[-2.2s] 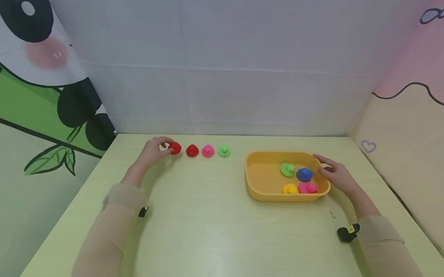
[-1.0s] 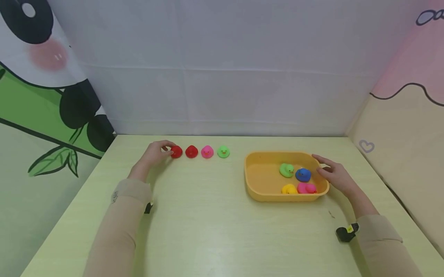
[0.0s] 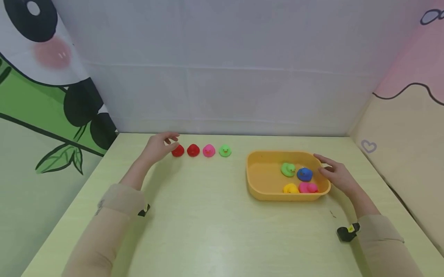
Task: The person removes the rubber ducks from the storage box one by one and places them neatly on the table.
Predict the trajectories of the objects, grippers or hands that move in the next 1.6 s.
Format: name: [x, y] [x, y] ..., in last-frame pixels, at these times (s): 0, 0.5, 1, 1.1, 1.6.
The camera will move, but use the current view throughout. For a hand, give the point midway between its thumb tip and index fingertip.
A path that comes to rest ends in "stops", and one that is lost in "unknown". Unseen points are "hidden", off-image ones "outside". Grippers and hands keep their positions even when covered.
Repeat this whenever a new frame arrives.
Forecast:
left hand: [173, 139] [181, 133] [194, 132] [198, 133] [218, 132]

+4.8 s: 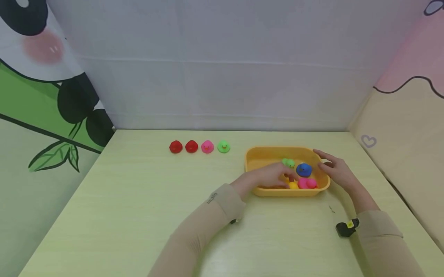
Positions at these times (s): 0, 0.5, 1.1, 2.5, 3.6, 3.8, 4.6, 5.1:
yellow rubber duck: [292, 185] [292, 184] [289, 182] [269, 166] [238, 161] [232, 160] [223, 163] [222, 164]
left hand: [288, 184] [287, 185] [286, 180] [265, 164] [233, 159] [228, 159] [218, 160] [218, 161]

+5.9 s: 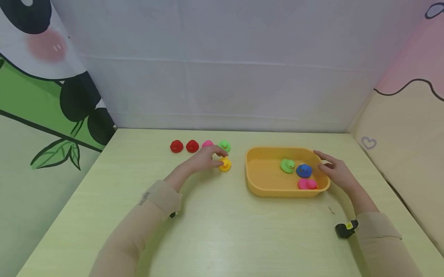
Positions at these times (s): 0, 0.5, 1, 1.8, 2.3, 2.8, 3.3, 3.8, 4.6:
left hand: [219, 159] [225, 155] [236, 152] [258, 155] [271, 160] [282, 162] [285, 164] [285, 167] [283, 169]

